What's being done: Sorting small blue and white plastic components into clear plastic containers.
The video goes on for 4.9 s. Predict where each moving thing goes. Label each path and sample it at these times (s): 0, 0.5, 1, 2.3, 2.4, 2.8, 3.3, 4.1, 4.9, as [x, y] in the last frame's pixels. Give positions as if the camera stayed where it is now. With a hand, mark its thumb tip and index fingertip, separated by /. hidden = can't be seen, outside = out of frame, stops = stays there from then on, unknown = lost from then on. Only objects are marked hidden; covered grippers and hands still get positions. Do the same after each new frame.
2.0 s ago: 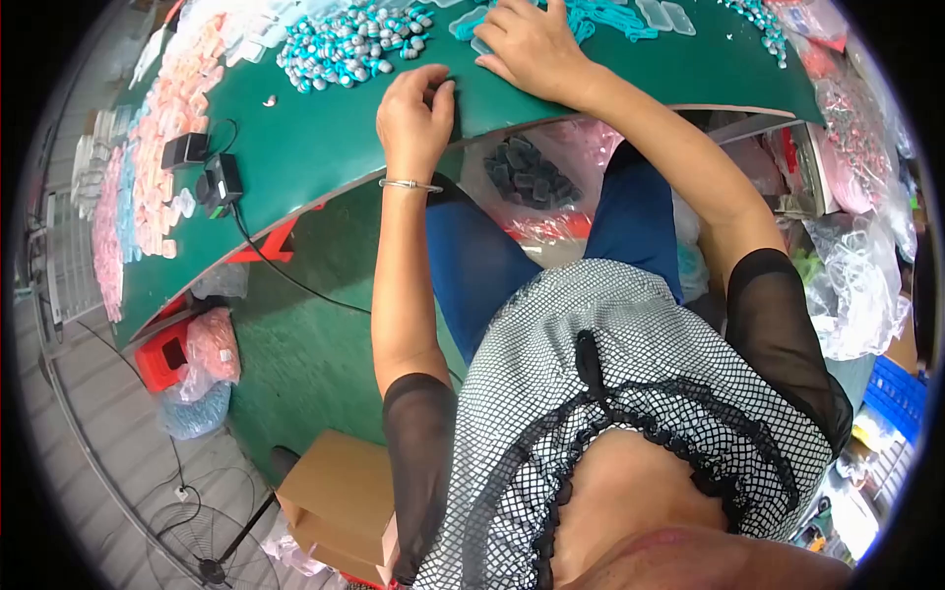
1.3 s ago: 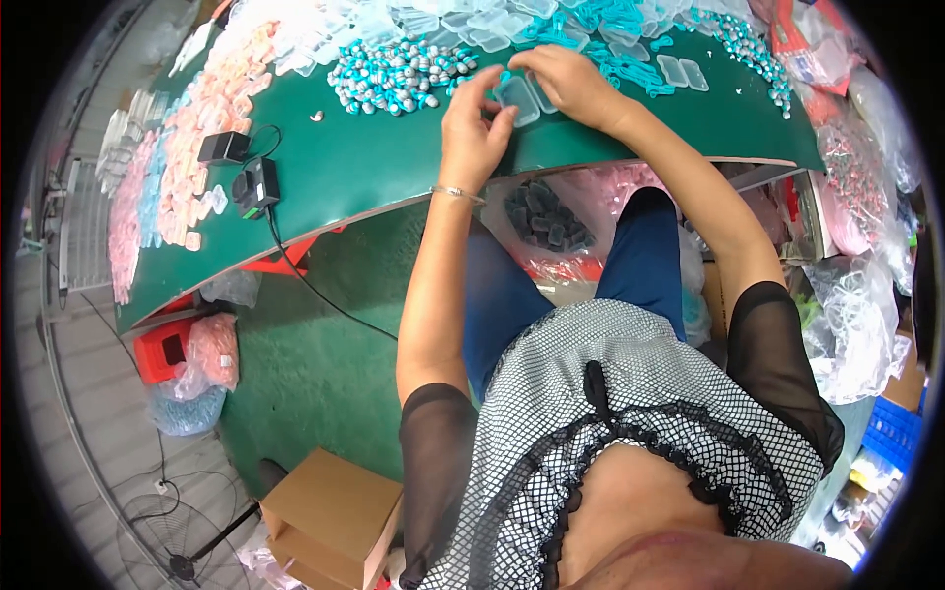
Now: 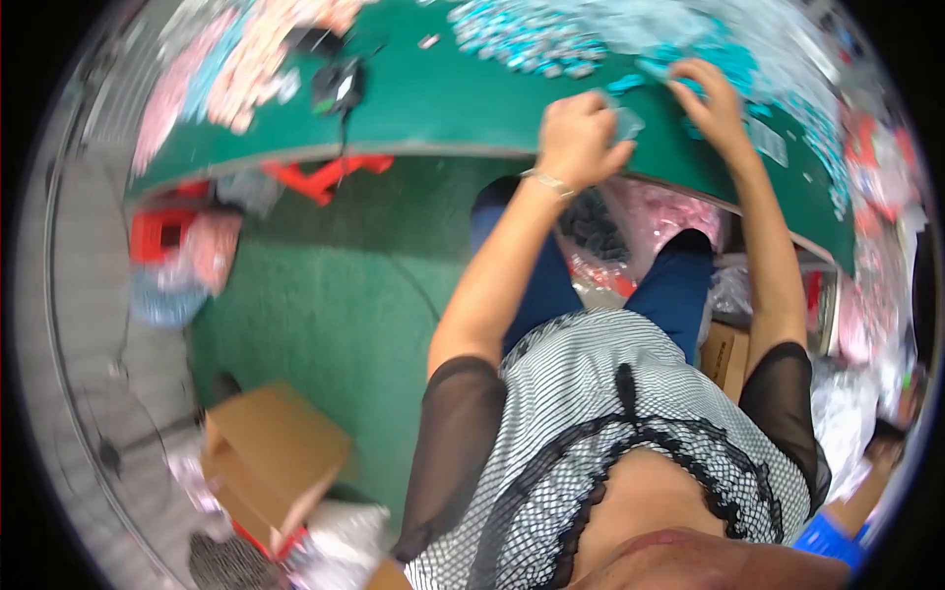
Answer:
clear hinged plastic case: [625, 124] hidden hidden [584, 112] [581, 115] [576, 116] [553, 105] hidden [482, 99]
clear hinged plastic case: hidden hidden hidden [641, 129] [641, 129] [627, 124] [599, 122] [543, 109] [549, 111]
coiled turquoise cord: hidden hidden hidden [630, 114] [632, 117] [624, 109] [599, 108] [543, 95] [554, 89]
clear hinged plastic case: hidden hidden hidden hidden hidden hidden [654, 55] [631, 88] [614, 122]
left hand: [625, 146]/[605, 136] [639, 133]/[631, 127] [648, 128]/[642, 126] [584, 141]/[582, 137] [575, 142]/[573, 135] [572, 146]/[572, 136] [588, 152]/[587, 132] [532, 135]/[531, 115] [557, 138]/[558, 99]
right hand: [675, 84]/[677, 75] [674, 116]/[668, 104] [680, 114]/[674, 100] [639, 97]/[637, 94] [656, 101]/[648, 94] [646, 155]/[650, 144] [645, 72]/[646, 58] [641, 118]/[634, 109] [624, 150]/[633, 137]

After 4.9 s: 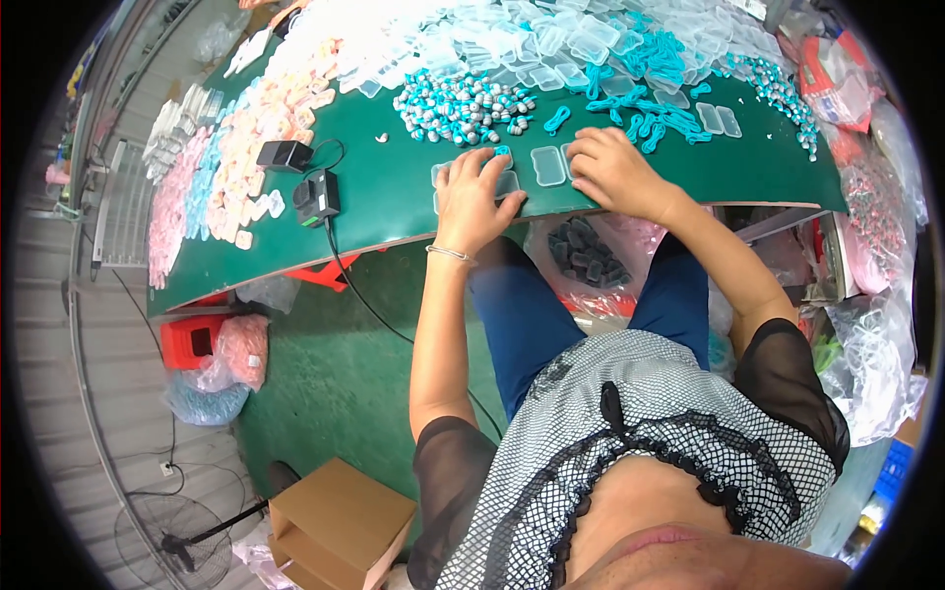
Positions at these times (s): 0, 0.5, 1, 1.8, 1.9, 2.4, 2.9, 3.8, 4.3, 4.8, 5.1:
clear hinged plastic case: [503, 173] [497, 174] [491, 175] [482, 178] stops
coiled turquoise cord: [502, 150] [499, 156] [492, 159] [480, 165] stops
clear hinged plastic case: [563, 164] [529, 164] [538, 162] [550, 162] [548, 163] hidden hidden hidden hidden hidden hidden
clear hinged plastic case: hidden hidden [564, 98] [598, 165] [595, 165] [559, 154] [571, 160] [565, 166] [564, 175] stops
clear hinged plastic case: [718, 119] [718, 119] [718, 119] [718, 119] [718, 119] [718, 119] [711, 118] [607, 160] stops
clear hinged plastic case: hidden hidden hidden hidden hidden hidden hidden hidden hidden [639, 64] [663, 92]
clear hinged plastic case: hidden hidden hidden hidden hidden hidden hidden hidden hidden [524, 41] [613, 110]
clear hinged plastic case: hidden hidden hidden hidden hidden hidden hidden hidden [574, 39] [614, 86] [641, 122]
left hand: [517, 196]/[507, 161] [515, 202]/[504, 165] [537, 148]/[528, 120] [566, 187]/[558, 156] [560, 188]/[549, 154] [549, 198]/[541, 162] [577, 189]/[575, 162] [570, 188]/[566, 160] [558, 55]/[543, 28] [532, 46]/[524, 26] [617, 95]/[619, 93]
right hand: [580, 186]/[583, 171] [533, 174]/[541, 159] [582, 114]/[579, 108] [627, 180]/[621, 171] [620, 183]/[616, 174] [558, 178]/[553, 165] [706, 124]/[713, 129] [618, 150]/[614, 136] [587, 67]/[586, 15] [626, 97]/[639, 39] [647, 124]/[661, 65]

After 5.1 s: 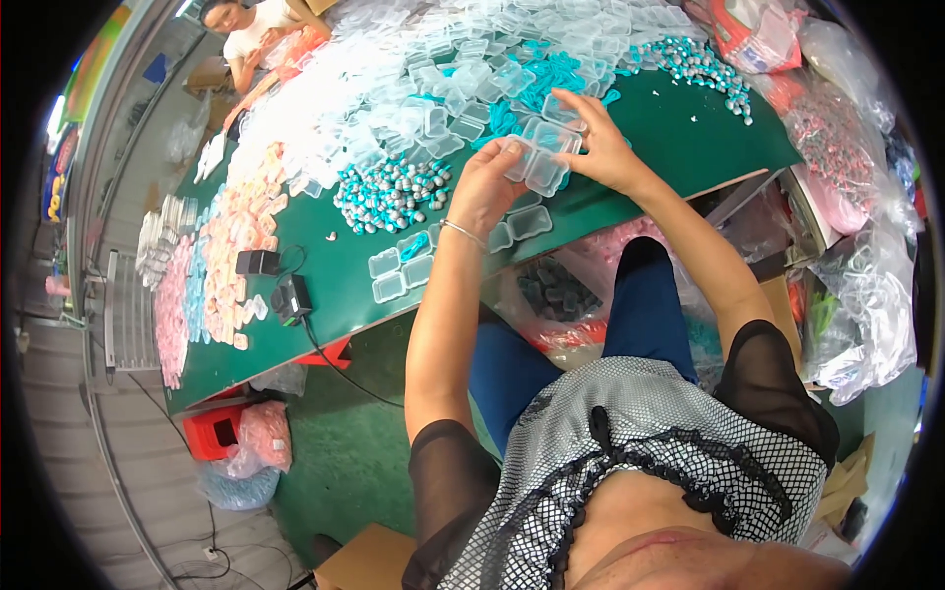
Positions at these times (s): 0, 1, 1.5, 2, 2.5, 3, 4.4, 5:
clear hinged plastic case: [561, 121] [587, 200] [559, 194] [545, 190] [546, 200] [550, 207] stops
clear hinged plastic case: [517, 158] [510, 205] [506, 208] [500, 211] [496, 211] [514, 198] [589, 184] [592, 188]
clear hinged plastic case: [548, 159] [517, 185] [512, 188] [507, 191] [503, 189] [598, 176] [634, 165] [637, 175]
left hand: [515, 143]/[520, 138] [488, 182]/[495, 181] [486, 188]/[492, 184] [483, 190]/[490, 191] [481, 190]/[487, 188] [494, 177]/[501, 176] [582, 214]/[571, 170] [588, 222]/[579, 200]
right hand: [556, 159]/[553, 94] [617, 207]/[611, 192] [570, 212]/[577, 202] [549, 201]/[561, 192] [549, 199]/[552, 181] [615, 160]/[608, 150] [650, 190]/[649, 182] [652, 168]/[642, 156]

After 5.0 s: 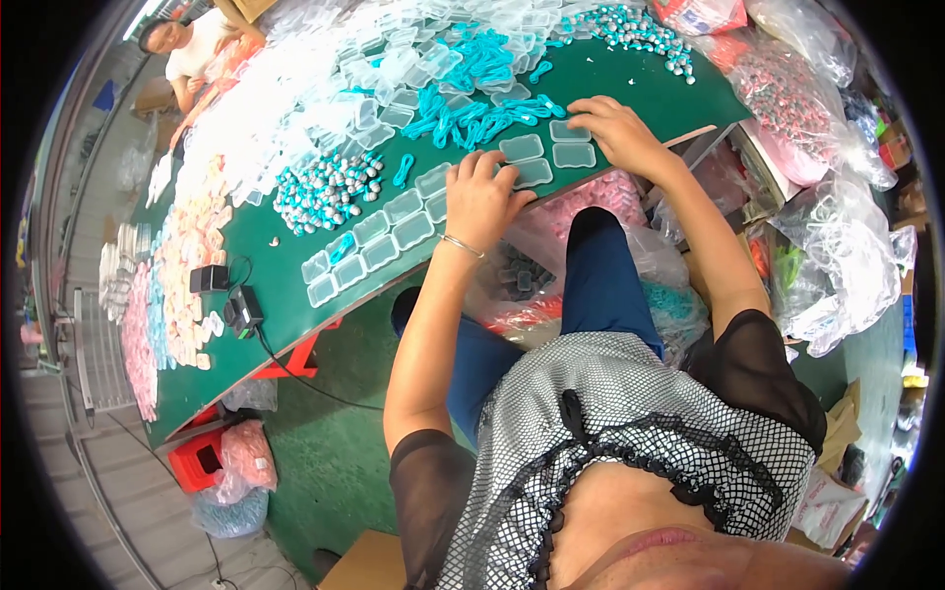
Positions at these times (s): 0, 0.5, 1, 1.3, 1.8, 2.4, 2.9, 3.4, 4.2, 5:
clear hinged plastic case: [571, 143] [563, 142] [550, 143] stops
clear hinged plastic case: hidden hidden hidden hidden hidden [315, 86] [469, 99] [574, 93] [593, 124] [610, 128]
clear hinged plastic case: hidden hidden hidden hidden hidden [318, 86] [426, 57] [429, 69] [507, 82] [597, 98]
clear hinged plastic case: hidden hidden hidden hidden hidden [328, 86] [427, 60] [426, 75] [501, 86] [528, 70]
clear hinged plastic case: hidden hidden hidden hidden hidden [328, 86] [425, 67] [428, 80] [500, 93] [528, 87]
clear hinged plastic case: hidden hidden hidden hidden hidden [328, 86] [422, 74] [427, 83] [499, 96] [525, 91]
left hand: [525, 196]/[513, 175] [527, 195]/[514, 179] [534, 199]/[517, 175] [416, 147]/[396, 124] [384, 109]/[350, 94] [357, 76]/[326, 74] [451, 69]/[419, 53] [443, 83]/[427, 73] [508, 99]/[494, 78] [537, 91]/[531, 73]
right hand: [587, 135]/[576, 124] [578, 165]/[588, 156] [562, 165]/[567, 141] [579, 115]/[579, 108] [583, 115]/[583, 114] [572, 115]/[574, 115] [492, 118]/[481, 85] [591, 121]/[587, 109] [600, 135]/[600, 121] [615, 119]/[618, 107]

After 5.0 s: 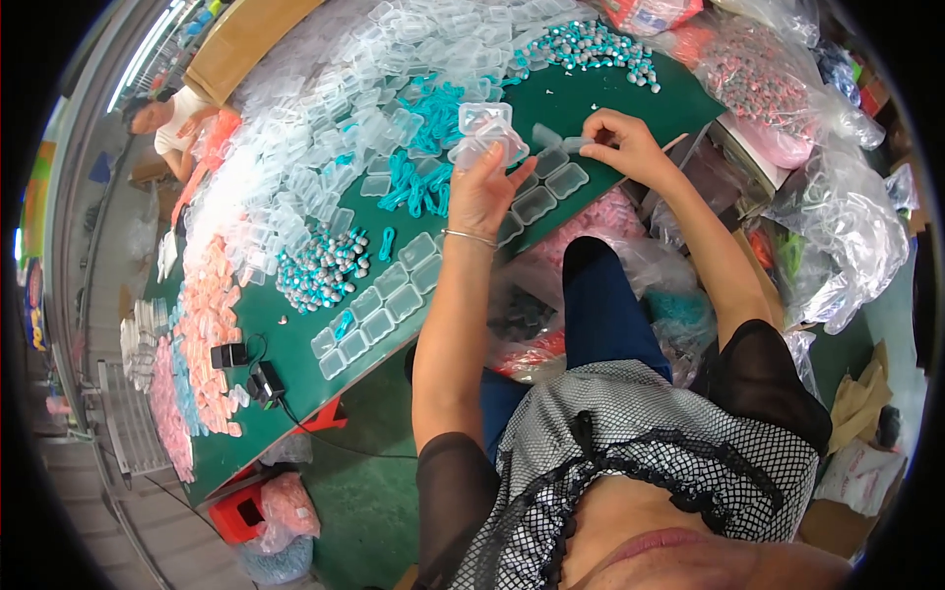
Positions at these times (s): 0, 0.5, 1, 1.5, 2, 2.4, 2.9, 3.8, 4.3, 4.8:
clear hinged plastic case: [558, 142] [576, 142] stops
clear hinged plastic case: [486, 125] [530, 134] [561, 133] [564, 135] [567, 124] [612, 116] [610, 126] [594, 132] [583, 136] [583, 136]
clear hinged plastic case: [489, 143] [524, 150] [537, 149] [550, 142] [555, 141] [543, 139] [555, 144] [584, 139] [634, 118] [639, 118]
clear hinged plastic case: [487, 147] [522, 154] [533, 152] [548, 144] [556, 144] [545, 142] [556, 148] [579, 171] [594, 167] [591, 173]
left hand: [497, 147]/[491, 126] [535, 151]/[532, 136] [544, 149]/[546, 134] [548, 134]/[554, 124] [544, 127]/[550, 126] [525, 135]/[534, 133] [542, 144]/[545, 137] [576, 176]/[559, 133] [588, 185]/[567, 145] [586, 187]/[562, 151]
right hand: [585, 153]/[585, 140] [593, 167]/[588, 151] [575, 137]/[560, 110] [585, 153]/[565, 113] [585, 119]/[577, 104] [625, 128]/[621, 114] [630, 140]/[611, 122] [602, 148]/[584, 119] [643, 110]/[634, 83] [654, 103]/[647, 89]

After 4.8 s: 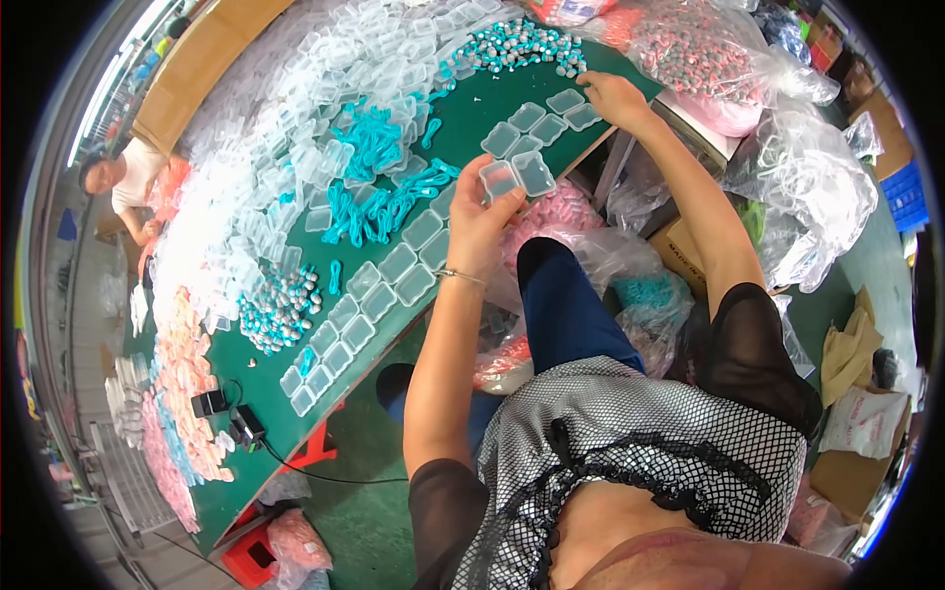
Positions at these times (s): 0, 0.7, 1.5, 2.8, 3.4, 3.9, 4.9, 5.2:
clear hinged plastic case: [574, 109] [531, 119] [569, 108] stops
clear hinged plastic case: [517, 177] [516, 156] [599, 95] [591, 96] stops
left hand: [519, 190]/[493, 157] [526, 173]/[492, 141] [574, 133]/[558, 106] [406, 393]/[412, 392] [502, 401]/[503, 410] [504, 424]/[493, 416] [485, 410]/[487, 410] [485, 401]/[493, 406]
right hand: [588, 92]/[579, 78] [559, 119]/[548, 105] [593, 78]/[585, 70] [628, 71]/[623, 66] [665, 69]/[661, 63] [652, 69]/[648, 62] [643, 70]/[640, 63] [658, 69]/[655, 61]

